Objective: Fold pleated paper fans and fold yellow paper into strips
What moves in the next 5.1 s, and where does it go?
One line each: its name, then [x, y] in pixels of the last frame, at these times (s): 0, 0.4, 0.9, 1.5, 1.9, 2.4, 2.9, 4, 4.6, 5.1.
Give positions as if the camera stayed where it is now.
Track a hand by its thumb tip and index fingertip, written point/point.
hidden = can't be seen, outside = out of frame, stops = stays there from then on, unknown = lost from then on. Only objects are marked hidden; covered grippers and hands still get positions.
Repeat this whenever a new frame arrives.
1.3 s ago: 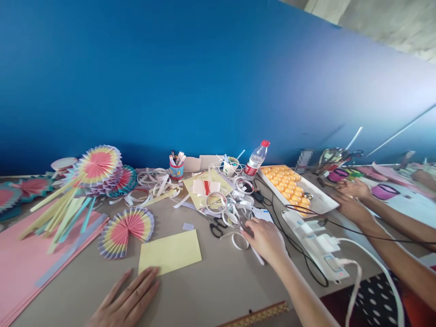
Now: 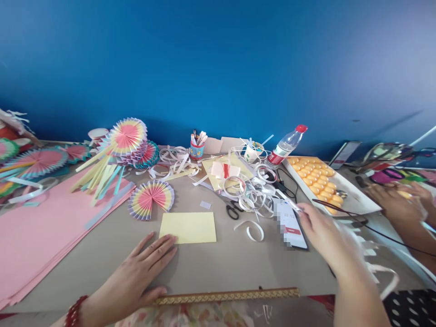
slim utility knife: [292, 203] [240, 234] [235, 234] [231, 232] [224, 234] [228, 235] [228, 243] [227, 241] [226, 245] [219, 246]
left hand: [163, 284]/[178, 251] [190, 245]/[196, 221] [191, 240]/[197, 221] unknown
right hand: [303, 212]/[298, 208] [245, 238]/[237, 228] [240, 236]/[234, 229] [236, 236]/[230, 228] [233, 240]/[225, 231] [236, 237]/[228, 231] [238, 245]/[228, 239] [236, 244]/[226, 239] [235, 246]/[226, 242] [230, 250]/[221, 242]

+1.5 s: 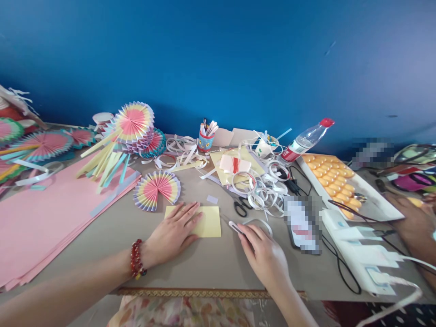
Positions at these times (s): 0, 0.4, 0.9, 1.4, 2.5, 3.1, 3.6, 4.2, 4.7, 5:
yellow paper sheet: [200, 222] [200, 222] [200, 223] [202, 222] [193, 218] [193, 218] [192, 218] [192, 219] [198, 223] [197, 221]
slim utility knife: [239, 231] [233, 233] [236, 233] [236, 242] [235, 240] [234, 244] [227, 243] [222, 245] [218, 245] [217, 245]
right hand: [244, 235]/[237, 226] [241, 239]/[233, 229] [245, 236]/[235, 229] [246, 244]/[235, 237] [244, 242]/[233, 236] [243, 245]/[233, 239] [237, 248]/[227, 239] [232, 251]/[222, 241] [230, 251]/[217, 241] [228, 251]/[218, 241]

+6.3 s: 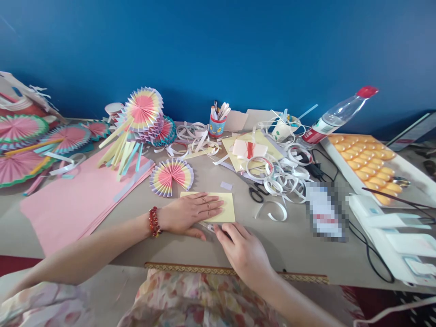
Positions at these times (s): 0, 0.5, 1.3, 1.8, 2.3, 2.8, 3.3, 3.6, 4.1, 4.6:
yellow paper sheet: [211, 207] [211, 208] [210, 208] [211, 207] [212, 208] [217, 208] [219, 203] [223, 213] [212, 203] [224, 218]
yellow paper sheet: hidden hidden hidden hidden hidden hidden hidden [223, 198] [218, 179] [213, 179]
slim utility knife: [215, 229] [215, 229] [203, 227] [188, 253] [274, 212] [285, 221] stops
left hand: [208, 241]/[226, 211] [197, 209]/[213, 208] [197, 210]/[212, 207] [197, 210]/[212, 207] [199, 229]/[207, 214] [210, 223]/[215, 212] [217, 221]/[217, 209] [213, 204]/[212, 205] [214, 167]/[213, 172] [218, 236]/[215, 222]
right hand: [223, 235]/[215, 229] [225, 237]/[215, 228] [212, 234]/[202, 227] [198, 255]/[189, 249] [278, 217]/[269, 205] [235, 217]/[231, 213] [236, 212]/[235, 209] [247, 206]/[242, 199] [236, 215]/[231, 211] [254, 229]/[241, 222]

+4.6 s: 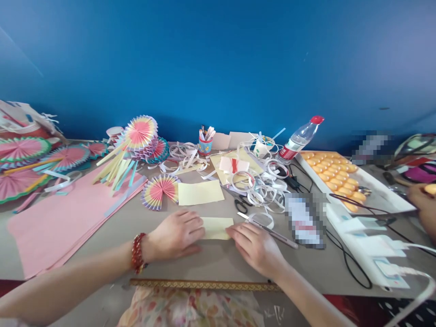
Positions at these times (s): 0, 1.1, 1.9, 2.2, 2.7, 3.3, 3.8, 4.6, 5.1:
left hand: [203, 246]/[202, 233] [204, 284]/[209, 241] unknown
right hand: [238, 237]/[226, 232] [227, 229]/[219, 225] [224, 227]/[220, 228] [224, 227]/[219, 226] [226, 226]/[222, 225] [226, 226]/[221, 221] [216, 251]/[210, 237] [235, 251]/[226, 241] [239, 255]/[228, 241]

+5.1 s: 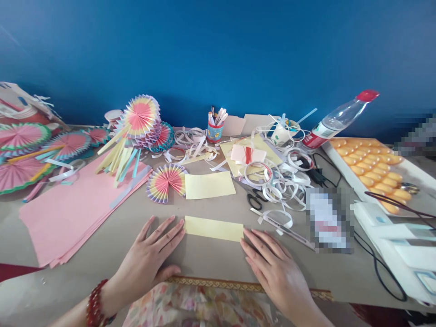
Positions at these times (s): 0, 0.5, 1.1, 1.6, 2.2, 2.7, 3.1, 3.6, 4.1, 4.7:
left hand: [179, 264]/[187, 230] [172, 259]/[184, 231] [202, 237]/[202, 226] [191, 241]/[191, 246] [191, 231]/[187, 236] [212, 291]/[219, 251] [213, 301]/[217, 250] [213, 304]/[216, 249] stops
right hand: [251, 256]/[239, 239] [252, 256]/[241, 239] [238, 233]/[233, 221] [239, 250]/[234, 253] [239, 235]/[236, 240] [238, 234]/[233, 238] [238, 234]/[230, 237] [237, 234]/[232, 237] [237, 235]/[232, 237] [233, 234]/[234, 241]

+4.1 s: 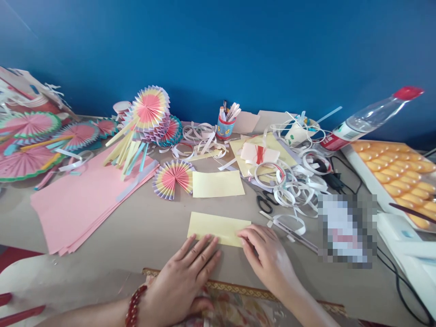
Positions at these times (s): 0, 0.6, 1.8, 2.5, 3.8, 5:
yellow paper sheet: [219, 229] [219, 229] [219, 229] [220, 230] [211, 241] [208, 221]
left hand: [217, 310]/[223, 253] [217, 309]/[225, 253] [216, 305]/[225, 253] [218, 317]/[226, 255] [215, 253]/[219, 216] [190, 227]/[195, 223]
right hand: [245, 238]/[240, 240] [240, 236]/[241, 245] [246, 236]/[244, 243] [250, 259]/[239, 244] [229, 260]/[213, 250] [228, 230]/[226, 232]

